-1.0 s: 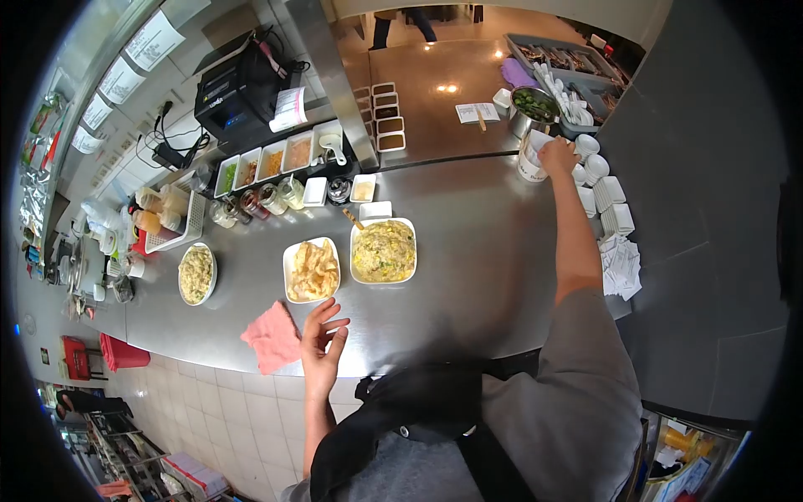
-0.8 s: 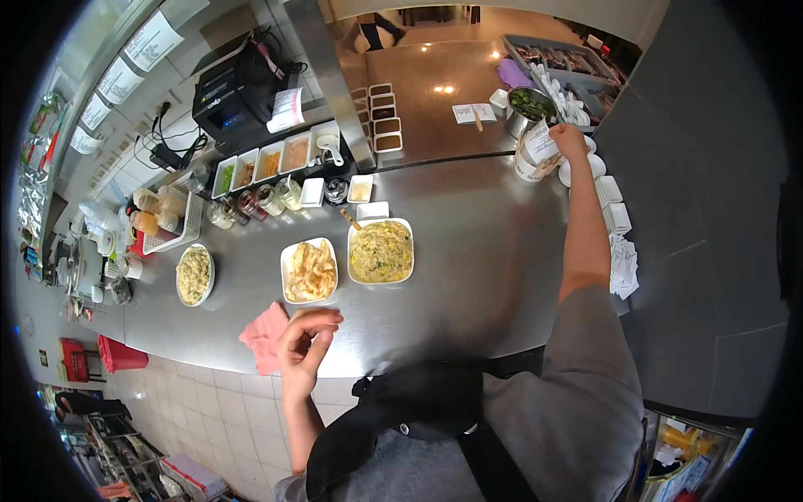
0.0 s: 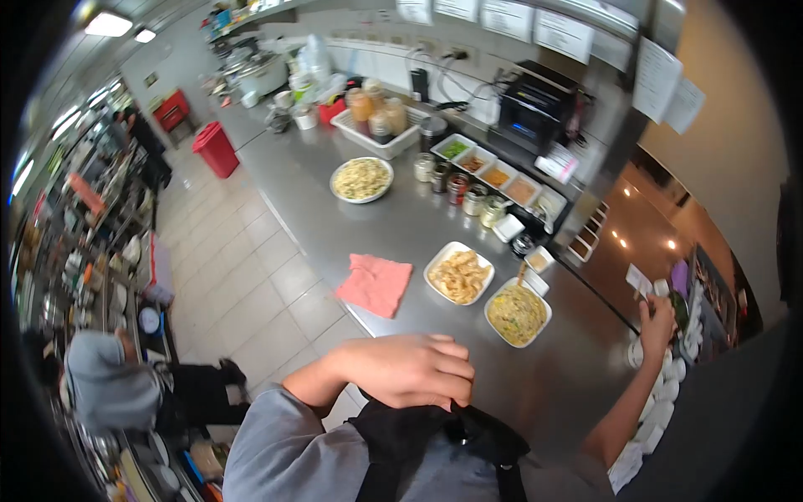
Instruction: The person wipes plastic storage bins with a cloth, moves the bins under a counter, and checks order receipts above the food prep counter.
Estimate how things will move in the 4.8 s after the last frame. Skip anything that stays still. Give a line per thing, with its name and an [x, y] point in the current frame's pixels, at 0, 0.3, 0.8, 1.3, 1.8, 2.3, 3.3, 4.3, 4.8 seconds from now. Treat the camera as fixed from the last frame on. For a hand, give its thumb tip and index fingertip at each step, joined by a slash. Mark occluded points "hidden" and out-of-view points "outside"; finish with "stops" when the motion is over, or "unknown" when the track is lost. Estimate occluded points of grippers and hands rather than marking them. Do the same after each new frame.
left hand: [447, 420]/[454, 413] outside [257, 433]/[258, 427] [187, 383]/[191, 380] [159, 283]/[163, 277] [182, 169]/[184, 175] [223, 145]/[235, 150] [310, 131]/[324, 126] [411, 16]/[424, 22]
right hand: [644, 307]/[649, 299] [550, 290]/[552, 275] [326, 257]/[325, 236] [225, 245]/[221, 230] [227, 183]/[225, 173] [249, 148]/[249, 142] [207, 150]/[209, 149] [370, 162]/[389, 160] [416, 21]/[438, 24]

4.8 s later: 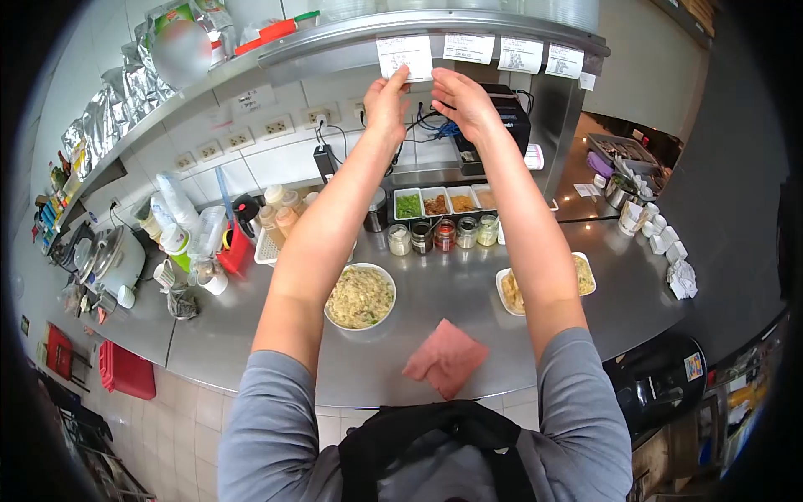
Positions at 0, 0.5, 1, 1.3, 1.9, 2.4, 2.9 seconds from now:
long white order receipt: [405, 58] [415, 57] [427, 58] stops
left hand: [405, 68]/[399, 74] [415, 65]/[405, 69] [429, 69]/[418, 67] [428, 66]/[416, 64] [429, 264]/[429, 254] [405, 360]/[409, 350] [441, 431]/[517, 405]
right hand: [435, 73]/[436, 73] [463, 58]/[457, 67] [484, 55]/[483, 63] [486, 71]/[482, 77] [444, 269]/[442, 261] [449, 352]/[447, 341] [452, 360]/[453, 344]

